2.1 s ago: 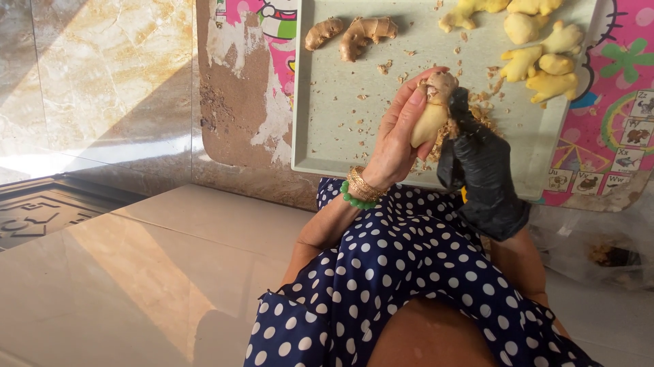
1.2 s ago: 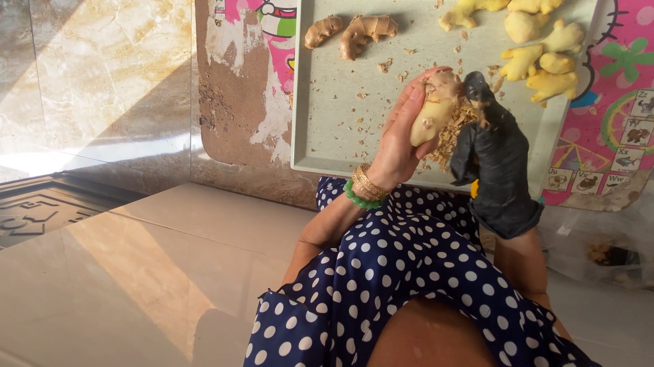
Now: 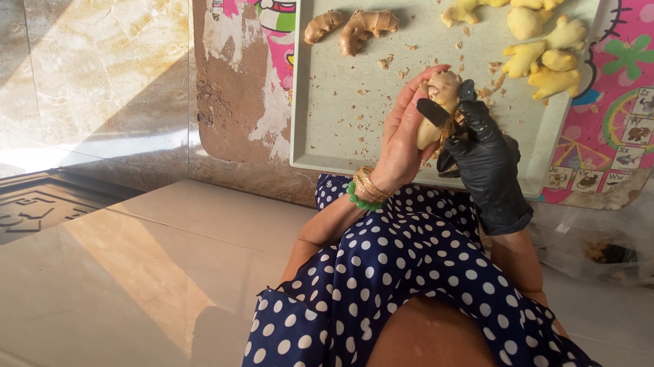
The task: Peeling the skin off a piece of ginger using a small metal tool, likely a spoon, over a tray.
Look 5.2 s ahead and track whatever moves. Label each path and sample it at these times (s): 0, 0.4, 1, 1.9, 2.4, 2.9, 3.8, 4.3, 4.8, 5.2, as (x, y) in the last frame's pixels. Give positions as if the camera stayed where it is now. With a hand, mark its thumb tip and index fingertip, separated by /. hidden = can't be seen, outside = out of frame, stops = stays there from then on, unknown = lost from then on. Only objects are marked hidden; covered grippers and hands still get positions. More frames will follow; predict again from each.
partly peeled ginger piece: (437, 105) (437, 108) (437, 109) (439, 111) (437, 120) (418, 105) (437, 106) (442, 110) (449, 121) (438, 116)
small yellow-handled knife: (454, 128) (457, 136) (459, 136) (457, 138) (462, 122) (494, 126) (453, 136) (459, 137) (478, 106) (484, 116)
left hand: (424, 97)/(441, 66) (425, 92)/(447, 68) (425, 93)/(448, 69) (424, 90)/(451, 68) (425, 94)/(450, 74) (407, 87)/(426, 62) (432, 139)/(437, 82) (435, 147)/(444, 88) (447, 158)/(457, 97) (439, 156)/(443, 85)
right hand: (457, 142)/(460, 105) (453, 149)/(466, 97) (456, 150)/(465, 93) (464, 158)/(465, 99) (456, 123)/(467, 108) (490, 136)/(479, 94) (447, 147)/(473, 90) (451, 150)/(475, 83) (468, 116)/(479, 88) (476, 137)/(486, 86)

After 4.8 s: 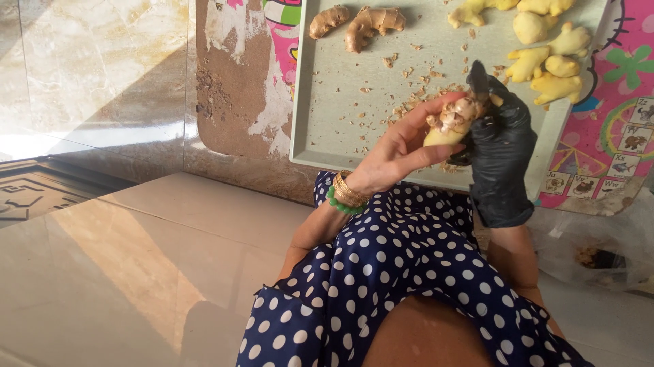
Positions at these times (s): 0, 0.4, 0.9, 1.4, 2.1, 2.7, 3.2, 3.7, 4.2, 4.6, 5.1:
partly peeled ginger piece: (452, 121) (441, 116) (447, 120) (437, 126) (448, 128) (435, 121) (439, 123) (436, 125) (444, 112) (436, 114) (438, 108)
small yellow-handled knife: (480, 107) (486, 118) (469, 136) (457, 131) (473, 130) (458, 143) (459, 140) (458, 132) (481, 123) (458, 129) (464, 118)
left hand: (448, 159)/(461, 97) (440, 156)/(447, 85) (432, 158)/(446, 94) (432, 156)/(448, 96) (445, 156)/(461, 98) (417, 146)/(446, 95) (430, 159)/(451, 96) (435, 158)/(451, 95) (415, 115)/(452, 82) (439, 139)/(448, 84) (432, 133)/(442, 77)
right hand: (470, 117)/(483, 89) (477, 139)/(489, 88) (464, 148)/(484, 95) (462, 148)/(460, 117) (471, 144)/(472, 119) (466, 157)/(462, 118) (466, 158)/(465, 121) (463, 148)/(464, 117) (468, 135)/(480, 108) (460, 143)/(469, 115) (468, 121)/(472, 100)

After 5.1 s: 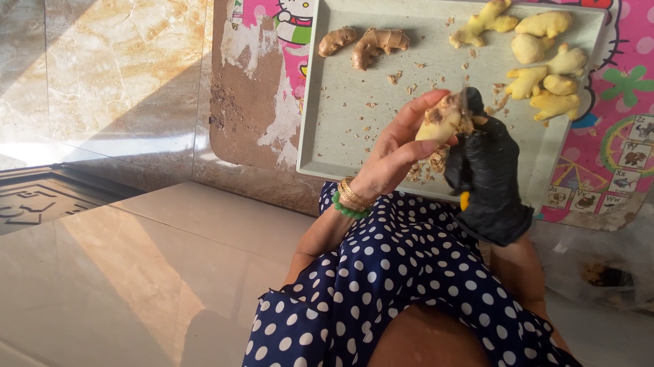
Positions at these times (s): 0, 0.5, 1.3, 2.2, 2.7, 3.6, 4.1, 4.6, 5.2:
partly peeled ginger piece: (440, 120) (438, 114) (443, 120) (447, 115) (441, 123) (450, 121) (450, 131) stops
small yellow-handled knife: (466, 131) (453, 134) (459, 138) (452, 136) (458, 119) (456, 135) (486, 126) (460, 137) (495, 141)
left hand: (434, 144)/(443, 91) (431, 137)/(441, 87) (438, 141)/(444, 99) (430, 124)/(444, 93) (433, 128)/(443, 98) (442, 140)/(448, 103) (444, 139)/(452, 103) (444, 148)/(452, 120) (444, 163)/(453, 102)
right hand: (470, 133)/(473, 113) (460, 149)/(462, 112) (464, 153)/(464, 112) (450, 148)/(475, 96) (457, 139)/(461, 101) (451, 146)/(471, 95) (488, 134)/(484, 108) (454, 153)/(473, 100) (500, 144)/(482, 105)

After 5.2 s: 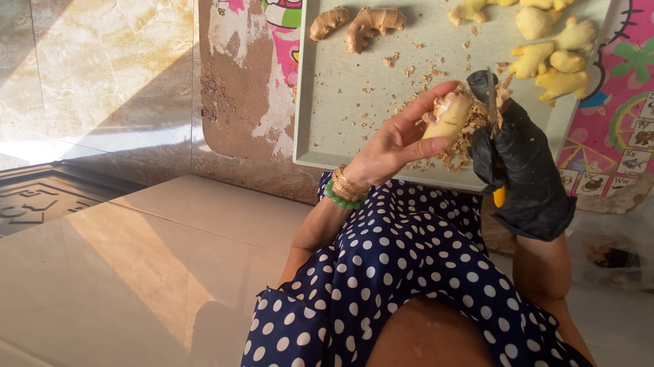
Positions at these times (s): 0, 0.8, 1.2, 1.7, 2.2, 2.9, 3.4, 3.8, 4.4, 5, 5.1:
partly peeled ginger piece: (449, 116) (444, 108) (442, 115) (448, 114) (446, 100) (452, 99) (438, 94) (440, 80) (443, 96) (446, 106) (445, 106)
small yellow-handled knife: (495, 127) (463, 144) (464, 149) (464, 145) (496, 121) (462, 129) (455, 117) (489, 111) (456, 143) stops
left hand: (442, 152)/(449, 86) (439, 138)/(451, 86) (434, 140)/(450, 93) (442, 141)/(452, 91) (439, 129)/(447, 76) (447, 130)/(450, 78) (440, 128)/(435, 72) (429, 110)/(431, 64) (434, 131)/(438, 66) (434, 140)/(445, 81) (432, 140)/(443, 82)
right hand: (499, 130)/(480, 88) (462, 141)/(461, 87) (463, 148)/(466, 94) (456, 146)/(462, 91) (464, 144)/(487, 99) (461, 157)/(506, 73) (449, 129)/(471, 86) (486, 116)/(496, 71) (460, 159)/(471, 107) (462, 158)/(461, 131) (464, 160)/(461, 138)

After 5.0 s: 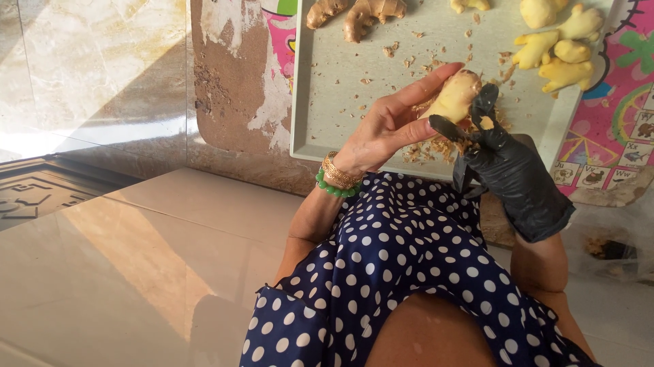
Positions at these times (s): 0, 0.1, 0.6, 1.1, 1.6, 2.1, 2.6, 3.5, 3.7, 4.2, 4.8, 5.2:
partly peeled ginger piece: (453, 98) (451, 98) (451, 107) (449, 94) (443, 95) (447, 94) (444, 97) (440, 98) stops
small yellow-handled knife: (464, 141) (463, 138) (486, 125) (458, 128) (465, 105) (459, 125) (456, 117) (457, 121) (455, 116) (475, 115) (462, 123) (455, 113)
left hand: (439, 134)/(452, 72) (437, 134)/(450, 73) (440, 121)/(462, 74) (433, 113)/(455, 60) (436, 102)/(452, 57) (445, 128)/(457, 66) (443, 129)/(452, 71) (444, 131)/(447, 66) (444, 129)/(444, 66) (451, 128)/(450, 69) (450, 130)/(449, 72) (442, 128)/(442, 69)
right hand: (466, 152)/(466, 123) (468, 153)/(465, 131) (482, 124)/(483, 89) (466, 144)/(472, 105) (463, 117)/(460, 96) (466, 140)/(472, 111) (467, 133)/(465, 116) (472, 138)/(469, 108) (466, 130)/(466, 111) (477, 130)/(479, 94) (470, 146)/(471, 93) (462, 131)/(467, 92)

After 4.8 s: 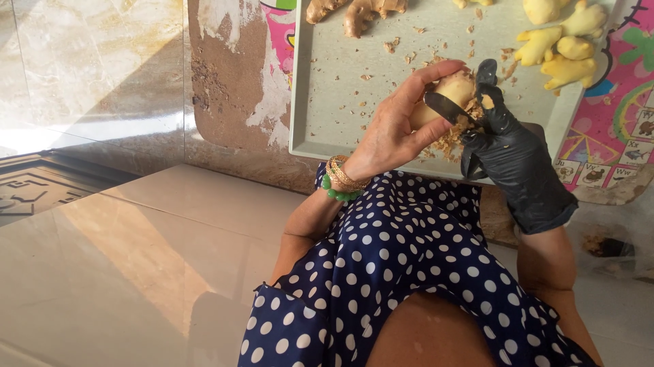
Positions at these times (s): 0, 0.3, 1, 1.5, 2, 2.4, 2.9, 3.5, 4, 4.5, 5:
small yellow-handled knife: (466, 120) (458, 109) (456, 105) (494, 110) (462, 130) (461, 121) (463, 117) (464, 99) (484, 114) (466, 132) (461, 123)
left hand: (453, 127)/(453, 68) (446, 125)/(446, 64) (442, 125)/(439, 64) (444, 132)/(450, 65) (449, 135)/(456, 69) (451, 133)/(457, 73) (449, 130)/(455, 72) (449, 129)/(452, 67) (447, 134)/(457, 69) (450, 141)/(459, 67) (452, 132)/(451, 62)
right hand: (473, 143)/(476, 89) (465, 128)/(471, 88) (454, 122)/(459, 91) (494, 118)/(483, 70) (470, 152)/(476, 92) (465, 142)/(475, 98) (472, 137)/(477, 83) (474, 112)/(470, 83) (486, 130)/(486, 96) (474, 148)/(478, 95) (462, 134)/(466, 106)

